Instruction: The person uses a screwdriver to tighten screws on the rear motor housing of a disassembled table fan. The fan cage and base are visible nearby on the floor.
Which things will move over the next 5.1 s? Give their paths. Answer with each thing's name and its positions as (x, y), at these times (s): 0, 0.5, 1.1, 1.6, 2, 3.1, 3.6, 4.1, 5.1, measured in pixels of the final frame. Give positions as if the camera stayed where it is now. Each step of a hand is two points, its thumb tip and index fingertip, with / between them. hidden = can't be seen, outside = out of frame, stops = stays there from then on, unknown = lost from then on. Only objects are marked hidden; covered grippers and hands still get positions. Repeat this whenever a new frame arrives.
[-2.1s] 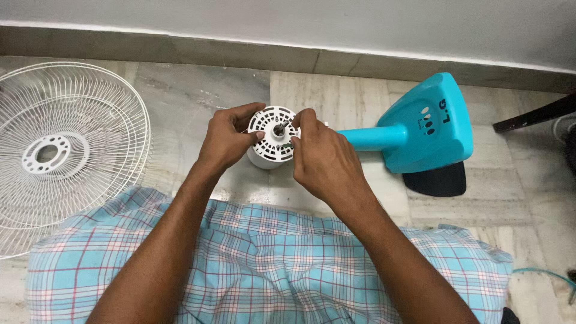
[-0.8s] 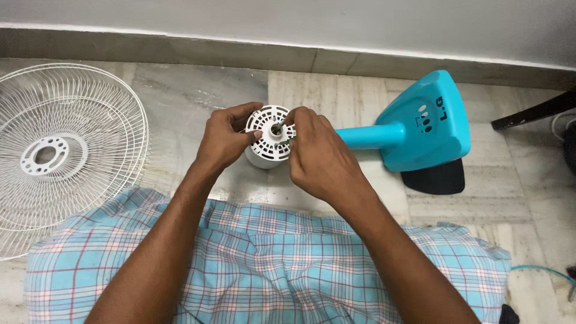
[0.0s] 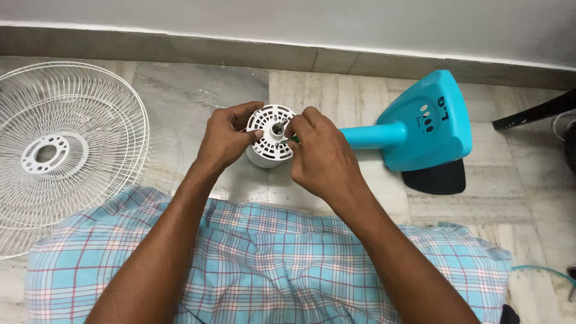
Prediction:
green-handled screwdriver: (294, 139) (290, 140) (300, 137) (285, 140) (291, 139) (304, 122) (285, 143) (286, 144) (312, 141)
left hand: (261, 134)/(260, 105) (261, 135)/(260, 105) (262, 134)/(260, 105) (262, 134)/(260, 104) (262, 135)/(260, 104) (263, 136)/(261, 105) (262, 135)/(261, 105) (262, 134)/(260, 104) (281, 130)/(268, 87)
right hand: (292, 146)/(293, 138) (289, 138)/(293, 127) (291, 140)/(298, 134) (285, 138)/(292, 122) (294, 128)/(304, 117) (293, 119)/(295, 126) (275, 150)/(286, 147) (279, 147)/(285, 142) (290, 129)/(290, 140)

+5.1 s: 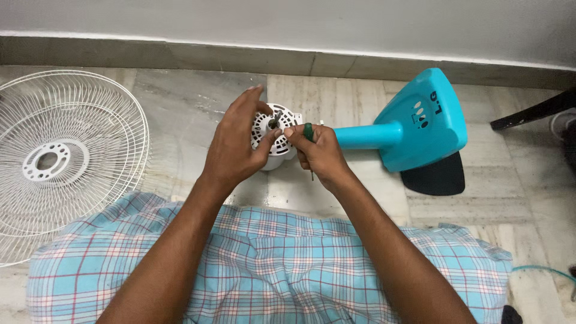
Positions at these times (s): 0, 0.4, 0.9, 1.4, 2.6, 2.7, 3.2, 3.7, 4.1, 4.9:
green-handled screwdriver: (309, 142) (308, 144) (378, 129) outside outside outside (485, 155) (300, 123) (301, 130) (292, 147)
small metal screw: (282, 132) (283, 129) (338, 125) (565, 244) outside outside outside outside hidden hidden
left hand: (277, 131)/(264, 89) (280, 132)/(277, 130) (336, 125)/(331, 131) (569, 244)/(557, 243) (534, 323)/(538, 319) (563, 315)/outside (426, 181)/(424, 179) (267, 133)/(267, 126) (263, 134)/(245, 93) (277, 171)/(261, 118)
right hand: (287, 131)/(287, 142) (291, 128)/(290, 140) (346, 125)/(342, 121) outside outside outside (505, 120)/(444, 127) (300, 107)/(285, 126) (292, 125)/(291, 128) (278, 142)/(288, 144)

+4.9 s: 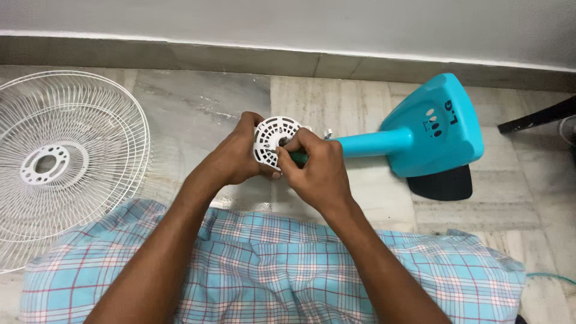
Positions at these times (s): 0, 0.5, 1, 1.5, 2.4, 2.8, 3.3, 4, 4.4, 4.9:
green-handled screwdriver: (293, 157) (289, 158) (292, 158) (293, 158) (277, 152) (270, 149) stops
right hand: (279, 151)/(290, 153) (276, 153)/(287, 157) (278, 154)/(286, 160) (278, 154)/(286, 159) (268, 136)/(285, 132) (267, 156)/(279, 130) (277, 136)/(290, 138) (272, 153)/(280, 144) (274, 141)/(286, 147) (280, 153)/(281, 151)

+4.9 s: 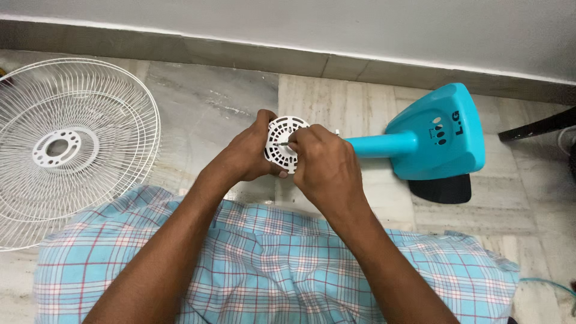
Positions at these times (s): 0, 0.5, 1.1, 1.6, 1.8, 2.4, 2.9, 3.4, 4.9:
right hand: (294, 148)/(295, 146) (286, 140)/(295, 140) (291, 151)/(295, 142) (290, 140)/(298, 134) (289, 151)/(297, 137) (288, 141)/(299, 145) (293, 150)/(294, 139) (290, 139)/(295, 142) (295, 149)/(298, 134)

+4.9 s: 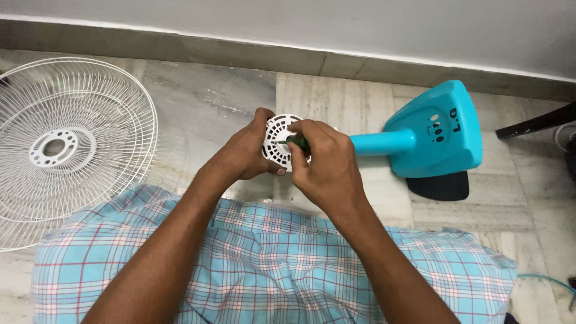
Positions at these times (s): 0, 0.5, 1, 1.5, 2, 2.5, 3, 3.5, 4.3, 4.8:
green-handled screwdriver: (295, 140) (286, 142) (290, 141) (291, 138) (285, 140) (292, 139) (293, 143) (290, 140) (286, 140) (283, 140)
right hand: (293, 148)/(296, 132) (293, 141)/(286, 125) (297, 147)/(283, 132) (288, 138)/(288, 126) (299, 142)/(290, 125) (292, 141)/(293, 132) (288, 146)/(290, 131) (284, 142)/(297, 140) (282, 141)/(293, 134) (287, 157)/(287, 137)

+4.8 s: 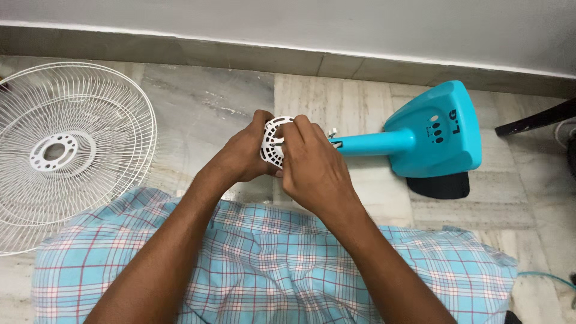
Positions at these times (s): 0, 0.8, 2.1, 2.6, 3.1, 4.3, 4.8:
green-handled screwdriver: (281, 141) (283, 143) (305, 131) (334, 136) (330, 126) (327, 128) (318, 131)
right hand: (285, 158)/(285, 138) (286, 151)/(287, 133) (299, 124)/(302, 126) (276, 150)/(282, 137) (277, 157)/(278, 143) (273, 147)/(279, 139) (275, 150)/(282, 140)

